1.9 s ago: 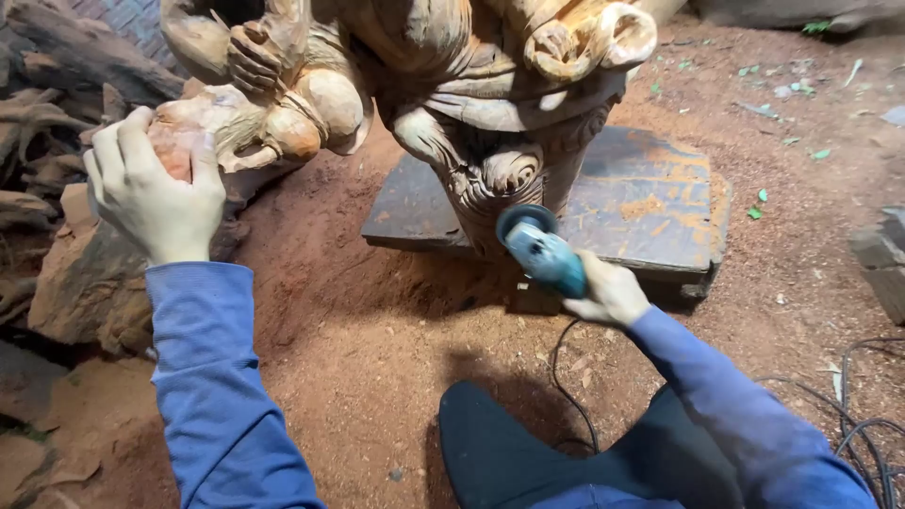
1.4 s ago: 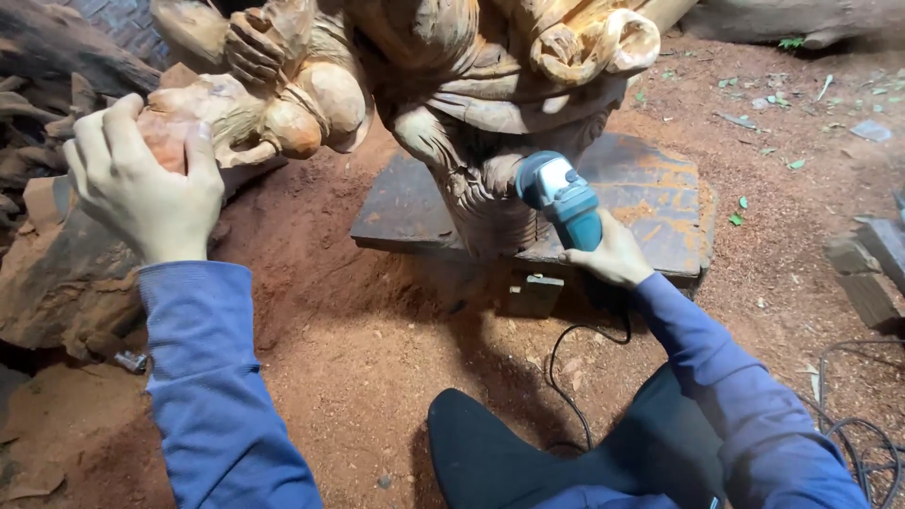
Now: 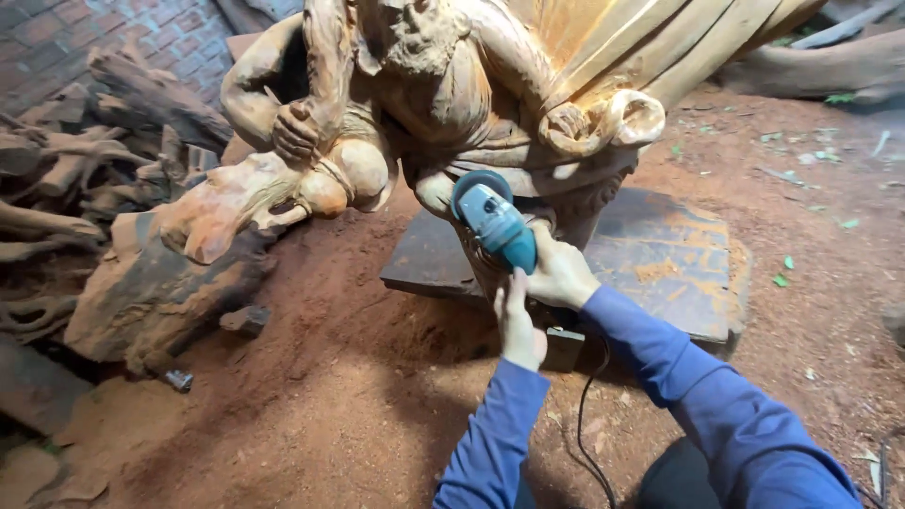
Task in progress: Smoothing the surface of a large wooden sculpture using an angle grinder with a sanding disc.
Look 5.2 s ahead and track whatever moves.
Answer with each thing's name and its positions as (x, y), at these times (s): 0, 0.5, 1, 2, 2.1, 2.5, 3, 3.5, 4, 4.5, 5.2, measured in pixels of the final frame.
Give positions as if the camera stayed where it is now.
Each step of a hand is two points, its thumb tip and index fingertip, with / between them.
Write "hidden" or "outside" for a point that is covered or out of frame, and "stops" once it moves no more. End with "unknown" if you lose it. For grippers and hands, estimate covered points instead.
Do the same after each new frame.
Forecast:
teal angle grinder with sanding disc: (512, 243) (510, 221) (543, 220) (542, 208) (543, 211) (539, 212) (557, 227) (533, 220) (545, 211) (539, 200) (542, 212)
left hand: (520, 283)/(516, 281) (514, 236)/(513, 237) (554, 237)/(548, 234) (550, 227)/(544, 254) (551, 230)/(545, 261) (544, 229)/(536, 262) (558, 241)/(553, 270) (540, 239)/(531, 275) (549, 233)/(542, 264) (543, 222)/(541, 245) (545, 237)/(544, 256)
right hand: (510, 275)/(528, 237) (509, 252)/(531, 222) (528, 250)/(548, 222) (533, 240)/(551, 213) (535, 245)/(552, 215) (533, 243)/(549, 214) (548, 249)/(565, 227) (527, 253)/(543, 224) (536, 245)/(554, 218) (530, 231)/(550, 207) (528, 242)/(551, 220)

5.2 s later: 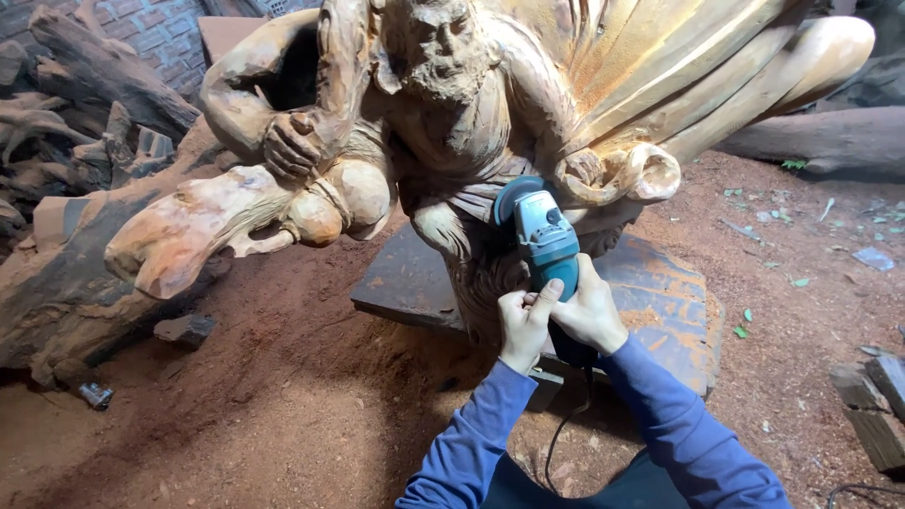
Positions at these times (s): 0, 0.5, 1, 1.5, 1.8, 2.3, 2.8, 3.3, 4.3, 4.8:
teal angle grinder with sanding disc: (554, 257) (524, 263) (496, 258) (550, 270) (516, 265) (560, 271) (565, 270) (570, 272) (511, 269) (508, 268)
left hand: (555, 285)/(550, 304) (526, 283)/(526, 306) (500, 280)/(502, 307) (547, 291)/(535, 322) (518, 288)/(511, 318) (559, 292)/(540, 325) (567, 292)/(549, 323) (571, 292)/(551, 321) (514, 291)/(496, 327) (507, 288)/(494, 322)
right hand: (539, 290)/(562, 268) (511, 300)/(532, 265) (487, 302)/(510, 264) (546, 295)/(561, 276) (512, 303)/(531, 267) (549, 302)/(569, 282) (551, 303)/(569, 284) (555, 303)/(576, 281) (502, 302)/(518, 287) (490, 306)/(514, 278)

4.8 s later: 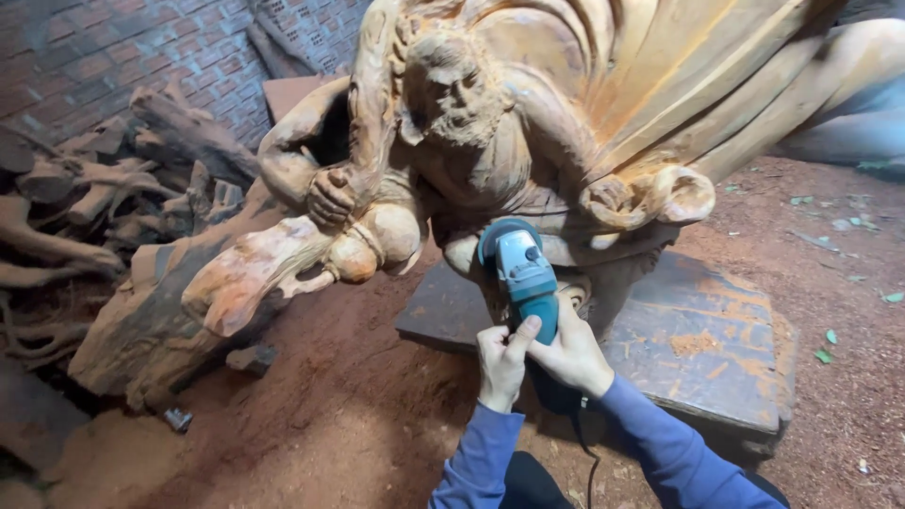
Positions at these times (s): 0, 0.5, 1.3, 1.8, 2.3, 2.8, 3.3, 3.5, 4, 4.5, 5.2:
teal angle grinder with sanding disc: (534, 297) (524, 298) (534, 308) (626, 326) (581, 331) (596, 336) (595, 336) (621, 344) (647, 327) (552, 324) (577, 380)
left hand: (534, 317)/(522, 352) (521, 320)/(522, 351) (536, 329)/(536, 358) (624, 350)/(605, 372) (578, 361)/(575, 376) (602, 363)/(592, 366) (606, 354)/(601, 354) (625, 362)/(621, 364) (639, 354)/(626, 358) (557, 345)/(555, 370) (587, 400)/(590, 405)
right hand: (518, 335)/(543, 307) (514, 324)/(538, 312) (525, 341)/(547, 313) (605, 358)/(631, 330) (573, 374)/(594, 330) (590, 374)/(610, 329) (591, 374)/(610, 328) (614, 375)/(634, 332) (638, 368)/(654, 333) (548, 363)/(568, 319) (576, 420)/(593, 375)

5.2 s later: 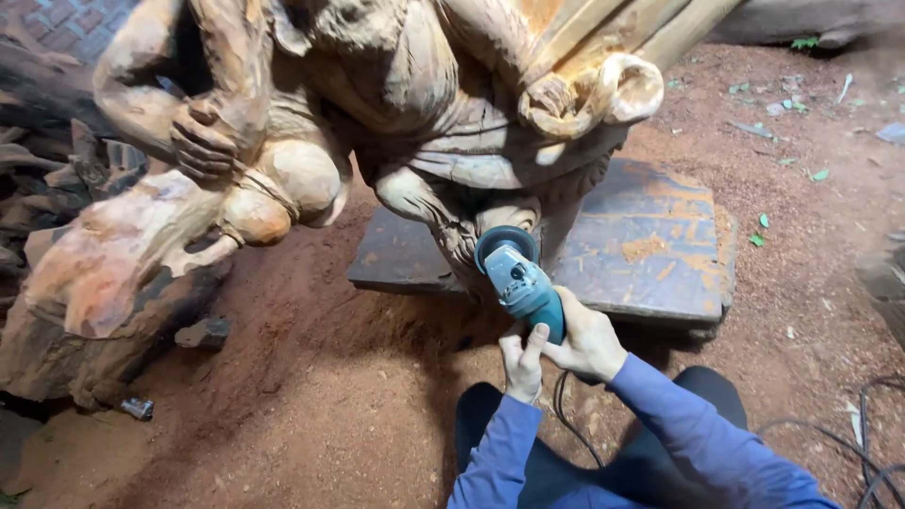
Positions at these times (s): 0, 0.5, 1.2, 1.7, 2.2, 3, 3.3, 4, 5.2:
teal angle grinder with sanding disc: (532, 300) (525, 298) (538, 297) (570, 287) (567, 274) (563, 289) (567, 275) (505, 309) (506, 315)
left hand: (543, 318)/(546, 322) (535, 319)/(544, 337) (549, 313)/(549, 314) (590, 310)/(579, 301) (573, 301)/(561, 312) (575, 314)/(569, 300) (583, 300)/(576, 294) (517, 334)/(506, 311) (521, 342)/(509, 313)
right hand: (535, 338)/(548, 292) (529, 338)/(545, 297) (546, 332)/(557, 286) (570, 330)/(582, 286) (562, 307)/(580, 287) (566, 323)/(577, 281) (565, 316)/(579, 276) (516, 340)/(524, 299) (517, 354)/(532, 311)

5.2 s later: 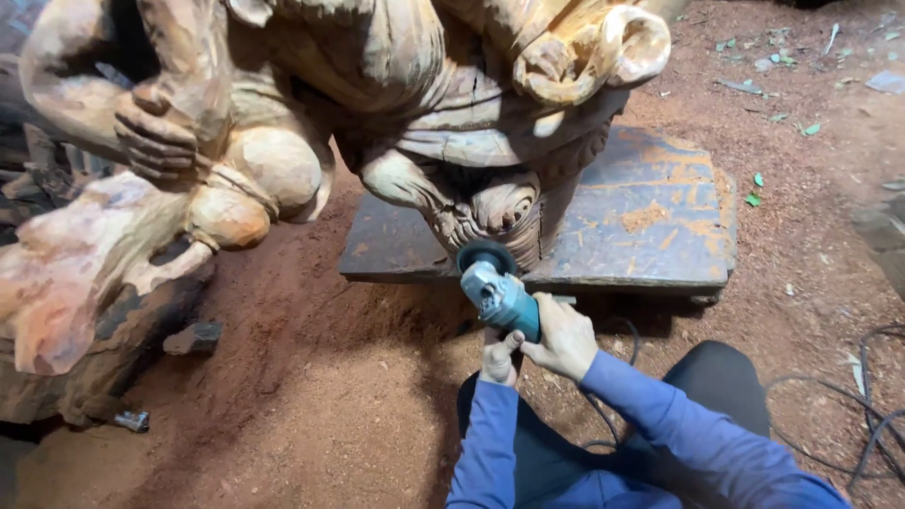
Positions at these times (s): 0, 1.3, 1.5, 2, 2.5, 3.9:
teal angle grinder with sanding disc: (506, 304) (523, 294) (556, 291) (568, 279) (539, 291) (565, 284)
left hand: (524, 330)/(508, 301) (540, 322)/(524, 306) (563, 319)/(545, 307) (580, 309)/(555, 298) (554, 318)/(532, 310) (593, 301)/(575, 295)
right hand: (520, 343)/(533, 297) (525, 317)/(536, 290) (533, 327)/(543, 299) (536, 324)/(544, 294) (535, 321)/(542, 293) (568, 312)/(573, 286)

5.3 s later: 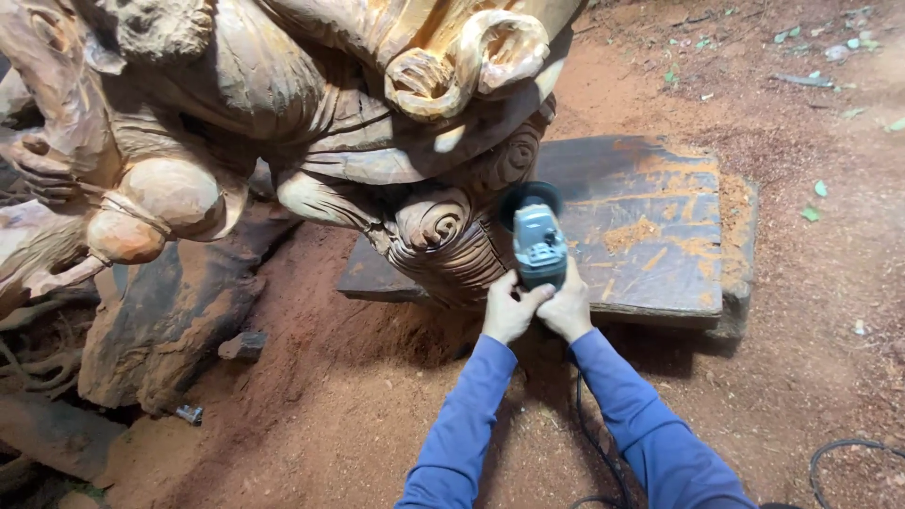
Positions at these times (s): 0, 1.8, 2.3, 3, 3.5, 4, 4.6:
teal angle grinder with sanding disc: (540, 256) (565, 238) (565, 240) (574, 243) (560, 222) (565, 225) (584, 217)
right hand: (537, 286)/(548, 266) (545, 257)/(547, 252) (554, 254)/(540, 249) (547, 278)/(582, 247) (535, 263)/(567, 214) (550, 234)/(561, 231) (579, 210)/(572, 223)

